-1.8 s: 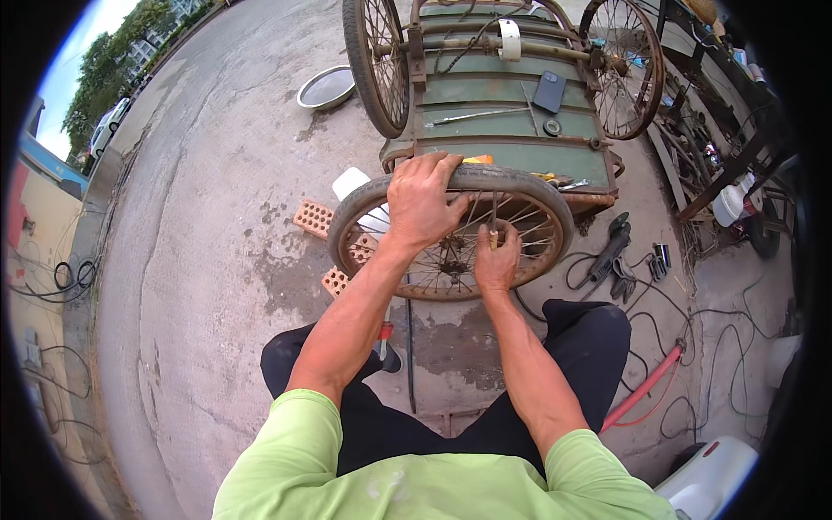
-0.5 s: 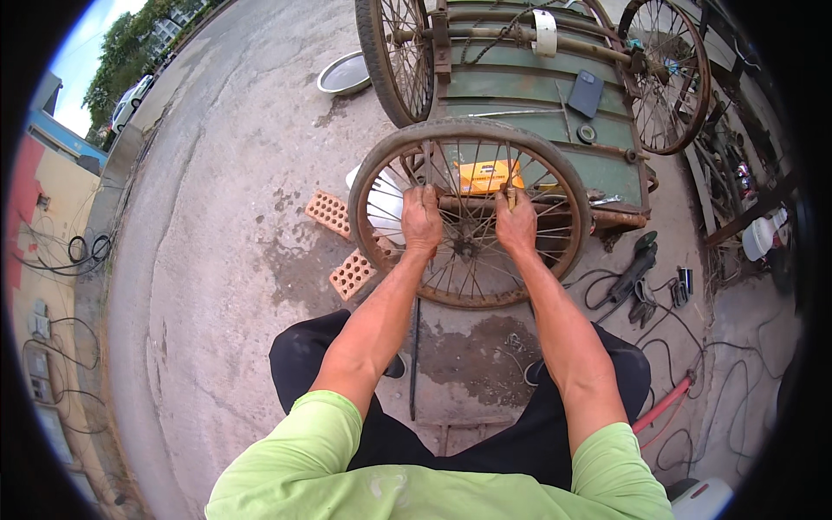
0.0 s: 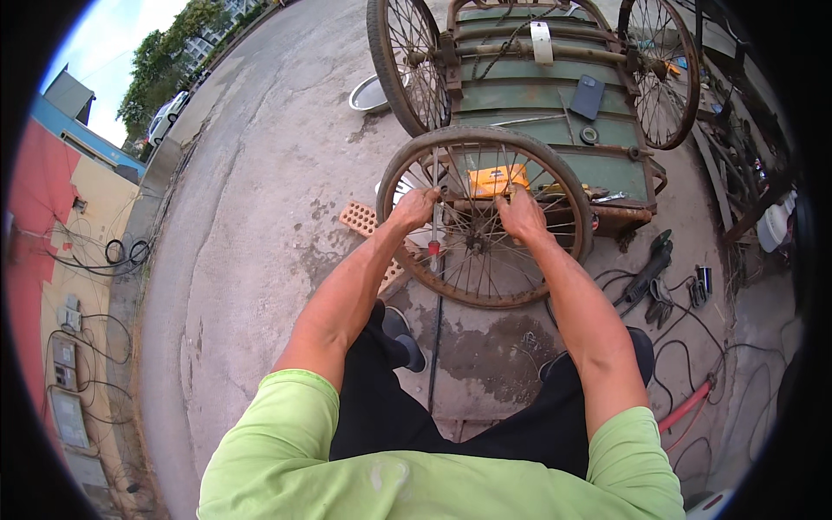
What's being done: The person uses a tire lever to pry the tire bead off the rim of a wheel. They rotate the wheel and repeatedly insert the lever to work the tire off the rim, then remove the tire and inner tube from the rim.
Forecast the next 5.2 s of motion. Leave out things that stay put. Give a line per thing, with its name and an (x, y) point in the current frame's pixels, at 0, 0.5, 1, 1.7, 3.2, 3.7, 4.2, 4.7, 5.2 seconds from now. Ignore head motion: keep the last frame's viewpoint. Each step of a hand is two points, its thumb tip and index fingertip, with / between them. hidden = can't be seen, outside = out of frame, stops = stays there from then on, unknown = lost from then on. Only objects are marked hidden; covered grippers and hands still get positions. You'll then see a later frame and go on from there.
yellow-handled screwdriver: (510, 185) (516, 181) (524, 182) (521, 195) (603, 223) (596, 193) (602, 174) (591, 167) (550, 214)
left hand: (437, 187)/(433, 200) (432, 186)/(427, 201) (452, 189)/(431, 192) (477, 150)/(470, 126) (551, 169)/(532, 151) (552, 166)/(529, 151) (554, 166)/(530, 152) (555, 167)/(532, 154) (548, 175)/(535, 153)
right hand: (500, 197)/(515, 188) (515, 195)/(523, 192) (530, 196)/(540, 181) (516, 219)/(533, 211) (617, 243)/(619, 240) (622, 202)/(615, 203) (625, 172)/(618, 178) (607, 162)/(606, 167) (531, 228)/(537, 223)

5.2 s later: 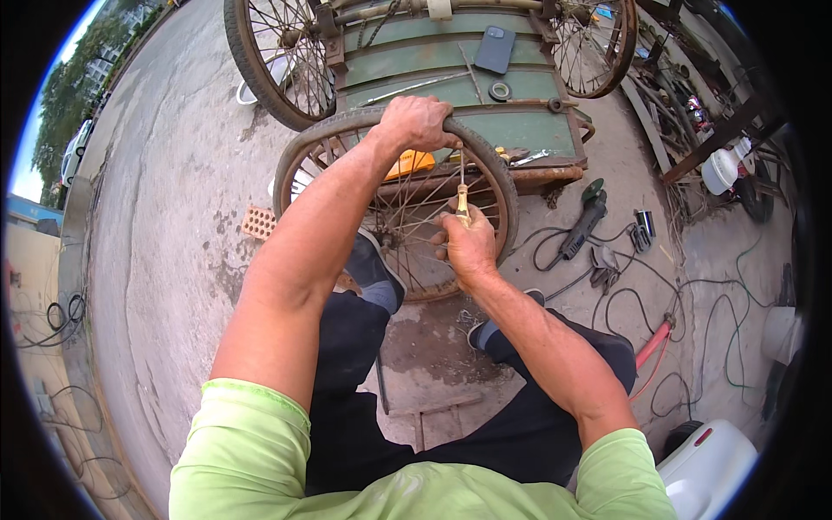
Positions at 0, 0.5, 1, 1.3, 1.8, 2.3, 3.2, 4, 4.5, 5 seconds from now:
yellow-handled screwdriver: (463, 192) (455, 197) (490, 196) (539, 274) (550, 230) (547, 208) (526, 205) (448, 219) (483, 234) (451, 321)
left hand: (455, 146)/(437, 122) (444, 147)/(448, 119) (446, 149)/(448, 122) (450, 152)/(441, 122) (490, 175)/(471, 150) (497, 171)/(472, 148) (496, 171)/(471, 151) (476, 184)/(484, 159) (403, 151)/(398, 109) (404, 150)/(390, 111)
right hand: (442, 214)/(449, 204) (430, 216)/(457, 214) (471, 235)/(480, 246) (521, 322)/(540, 326) (569, 248)/(576, 247) (566, 224)/(572, 221) (540, 218)/(546, 219) (418, 228)/(443, 226) (464, 257)/(464, 260) (441, 361)/(457, 350)

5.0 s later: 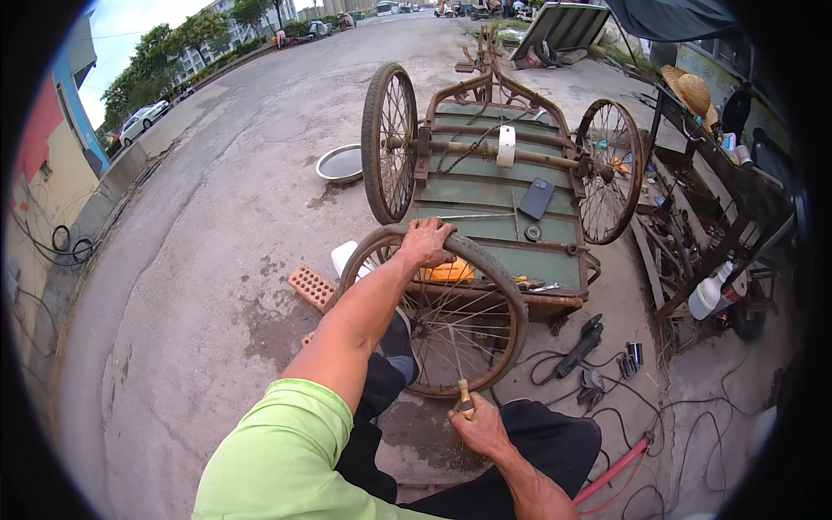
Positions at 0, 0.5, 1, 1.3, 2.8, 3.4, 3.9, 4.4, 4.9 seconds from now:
detached spoked wheel with tire: (435, 315) (428, 339) (412, 365) (404, 361) (368, 337) (361, 344) (359, 343) (371, 340) (365, 339)
yellow-handled screwdriver: (463, 385) (526, 315) (527, 316) (539, 331) (405, 263) (417, 275) (439, 337) (460, 322) (450, 316)
left hand: (455, 260)/(452, 228) (449, 291)/(449, 253) (416, 348)/(419, 305) (337, 328)/(332, 298) (366, 293)/(351, 268) (377, 298)/(354, 281) (375, 299)/(354, 281) (407, 299)/(381, 274) (396, 297)/(370, 278)
right hand: (449, 412)/(461, 410) (506, 331)/(512, 330) (506, 333)/(503, 332) (516, 338)/(506, 343) (396, 296)/(419, 273) (406, 300)/(423, 276) (452, 358)/(466, 336) (474, 342)/(487, 321) (460, 320)/(476, 311)

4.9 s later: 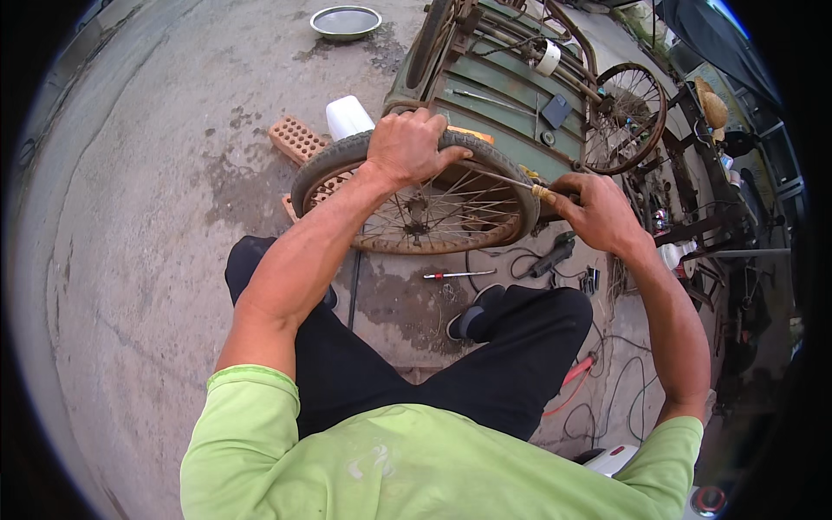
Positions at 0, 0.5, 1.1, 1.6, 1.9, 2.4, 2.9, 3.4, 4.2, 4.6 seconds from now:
detached spoked wheel with tire: (416, 198) (420, 198) (425, 188) (426, 183) (416, 179) (427, 200) (431, 202) (438, 203) (419, 208) (428, 213)
yellow-handled screwdriver: (534, 190) (529, 171) (472, 197) (448, 182) (464, 265) (461, 113) (482, 127) (512, 161) (576, 200) (521, 178)
left hand: (467, 157)/(434, 131) (473, 159)/(438, 132) (468, 150)/(448, 115) (448, 147)/(446, 110) (424, 124)/(419, 93) (453, 140)/(452, 110) (428, 150)/(405, 125) (430, 161)/(414, 137) (451, 160)/(436, 125) (458, 172)/(452, 133)
right hand: (552, 196)/(556, 192) (549, 175)/(553, 171) (452, 212)/(455, 213) (425, 204)/(439, 208) (464, 269)/(473, 273) (468, 128)/(474, 126) (466, 154)/(487, 138) (501, 163)/(518, 146) (562, 198)/(557, 192) (509, 183)/(520, 168)

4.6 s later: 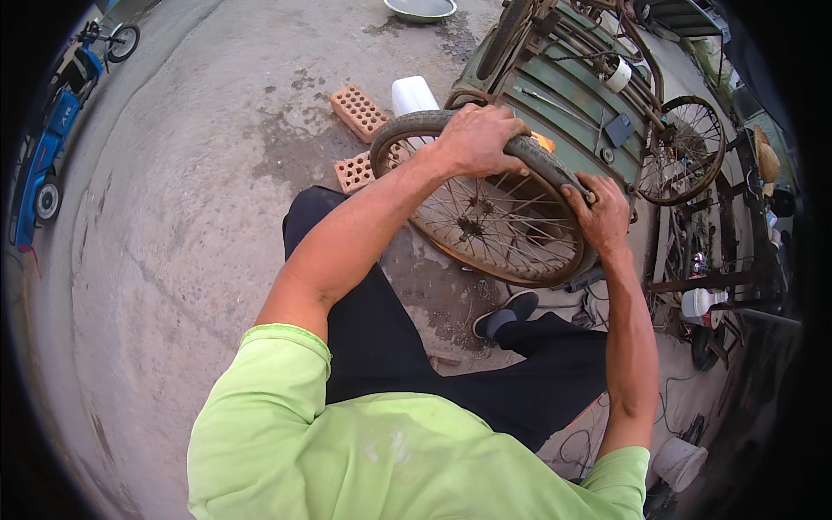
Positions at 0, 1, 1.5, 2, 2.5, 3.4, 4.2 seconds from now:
detached spoked wheel with tire: (481, 203) (469, 184) (486, 173) (490, 172) (497, 180) (513, 211) (510, 199)
yellow-handled screwdriver: (578, 186) (598, 206) (592, 141) (598, 155) (610, 173) (538, 192) (545, 176)
left hand: (518, 168)/(517, 128) (497, 152)/(492, 118) (413, 127)/(405, 105) (412, 117)/(415, 102) (423, 129)/(415, 111) (492, 178)/(497, 145) (494, 150)/(471, 135)
right hand: (565, 188)/(578, 176) (589, 214)/(600, 199) (573, 158)/(587, 141) (587, 159)/(600, 145) (596, 179)/(610, 165) (538, 200)/(550, 176) (528, 166)/(563, 170)

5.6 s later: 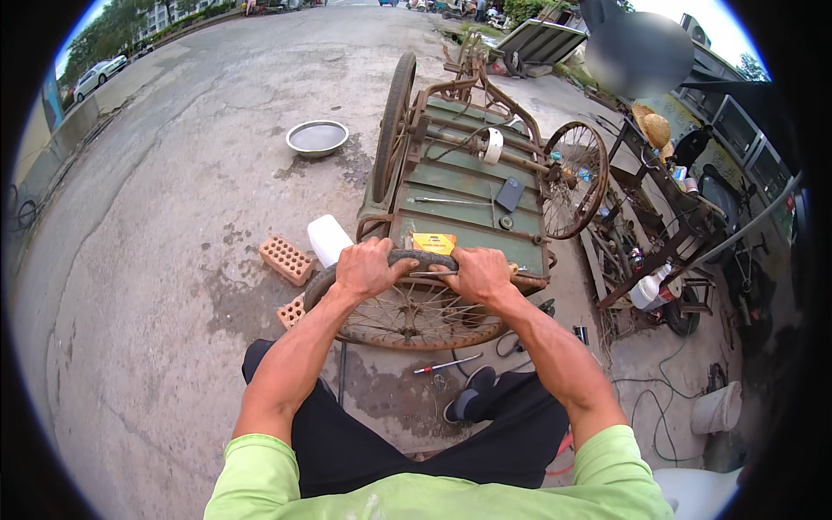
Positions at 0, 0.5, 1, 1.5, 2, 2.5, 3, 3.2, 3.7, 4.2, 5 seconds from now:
detached spoked wheel with tire: (410, 304) (408, 307) (409, 306) (414, 301) (414, 299) (421, 292) (422, 289) (416, 287) (400, 295) (395, 317) (401, 327)
yellow-handled screwdriver: (449, 273) (468, 269) (457, 275) (447, 270) (456, 284) (436, 300) (428, 301) (425, 302) (501, 251) (487, 288) (430, 279)
left hand: (416, 266)/(383, 256) (425, 266)/(392, 255) (436, 267)/(401, 256) (439, 263)/(410, 247) (410, 276)/(390, 247) (420, 258)/(404, 236) (425, 273)/(417, 234) (413, 264)/(402, 226) (373, 272)/(358, 243) (368, 291)/(348, 260) (418, 290)/(402, 261)
right hand: (433, 273)/(460, 265) (459, 280)/(492, 268) (479, 289)/(490, 285) (461, 291)/(465, 279) (463, 307)/(465, 291) (422, 315)/(432, 306) (395, 301)/(422, 277) (417, 319)/(424, 306) (482, 272)/(493, 252) (483, 304)/(485, 282) (434, 289)/(440, 265)

